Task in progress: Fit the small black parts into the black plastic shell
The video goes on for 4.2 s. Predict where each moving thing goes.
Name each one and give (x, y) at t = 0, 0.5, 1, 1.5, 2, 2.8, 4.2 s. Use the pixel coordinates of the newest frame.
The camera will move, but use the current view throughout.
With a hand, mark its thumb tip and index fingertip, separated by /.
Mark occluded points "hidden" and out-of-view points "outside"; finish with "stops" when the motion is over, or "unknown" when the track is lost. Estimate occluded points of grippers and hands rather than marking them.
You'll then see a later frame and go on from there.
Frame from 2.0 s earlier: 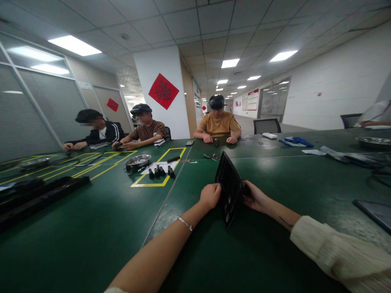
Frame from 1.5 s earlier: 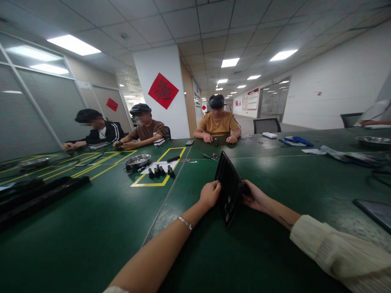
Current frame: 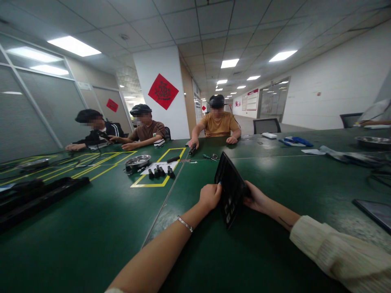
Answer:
left hand: (220, 183)/(219, 196) (221, 183)/(221, 193) (221, 184)/(220, 195) (222, 184)/(222, 187) (221, 185)/(221, 191) (221, 184)/(220, 192) (222, 183)/(220, 196)

